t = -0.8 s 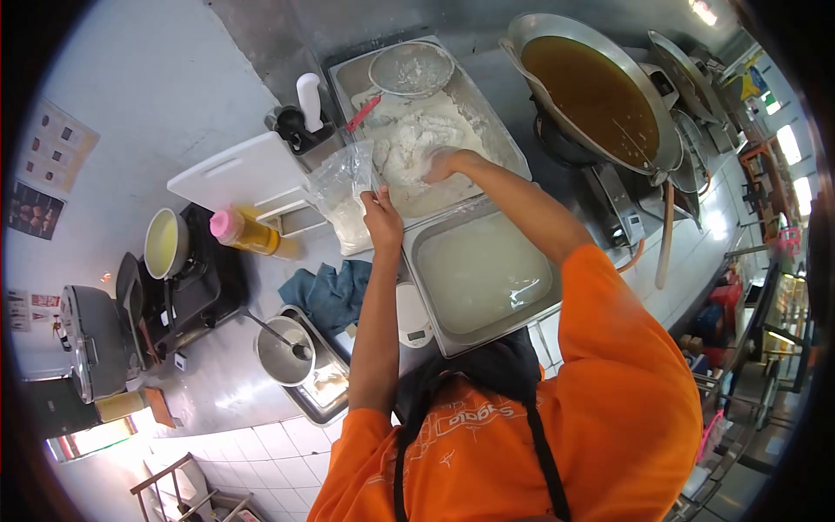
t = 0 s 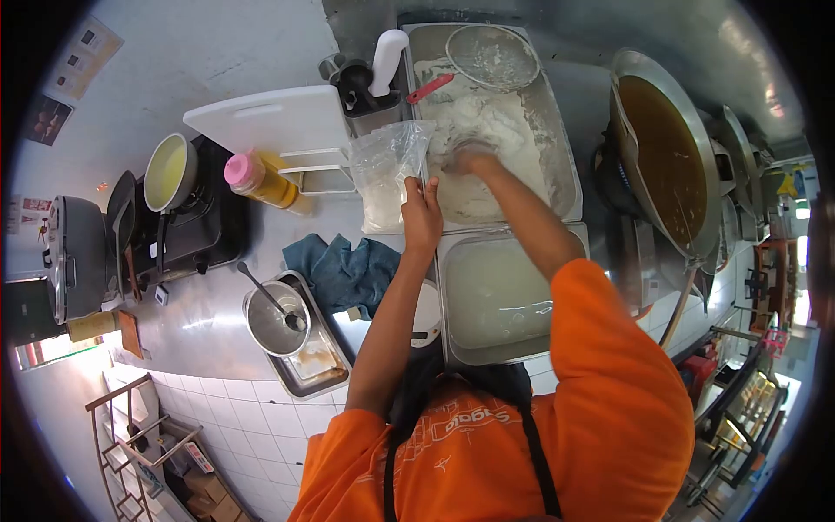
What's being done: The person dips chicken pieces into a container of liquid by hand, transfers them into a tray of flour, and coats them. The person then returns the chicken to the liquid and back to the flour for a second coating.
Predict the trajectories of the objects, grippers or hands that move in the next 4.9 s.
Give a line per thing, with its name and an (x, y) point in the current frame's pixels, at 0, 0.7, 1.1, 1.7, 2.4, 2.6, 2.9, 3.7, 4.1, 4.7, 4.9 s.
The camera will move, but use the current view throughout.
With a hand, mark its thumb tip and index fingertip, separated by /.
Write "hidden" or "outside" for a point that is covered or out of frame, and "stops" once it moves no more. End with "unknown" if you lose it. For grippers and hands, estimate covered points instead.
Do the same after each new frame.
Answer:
flour-coated chicken pieces: (472, 144) (478, 149) (495, 162) (473, 172) (495, 163) (481, 155) (477, 174) (485, 165) (485, 159) (472, 157) (484, 159)
right hand: (447, 174)/(450, 155) (476, 156)/(487, 141) (474, 114)/(490, 106) (471, 185)/(472, 174) (484, 200)/(493, 170) (453, 201)/(467, 179) (466, 167)/(489, 152) (495, 177)/(506, 154) (462, 217)/(466, 200) (461, 173)/(479, 164) (480, 187)/(489, 181)

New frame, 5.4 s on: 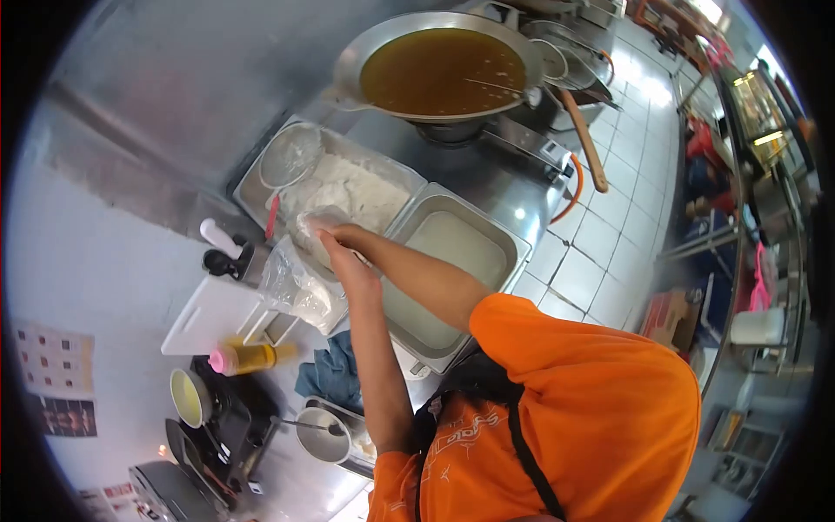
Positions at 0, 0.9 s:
flour-coated chicken pieces: (326, 215) (410, 179)
left hand: (322, 226)/(339, 214) (516, 237)/(495, 230)
right hand: (305, 216)/(312, 216) (633, 78)/(625, 78)

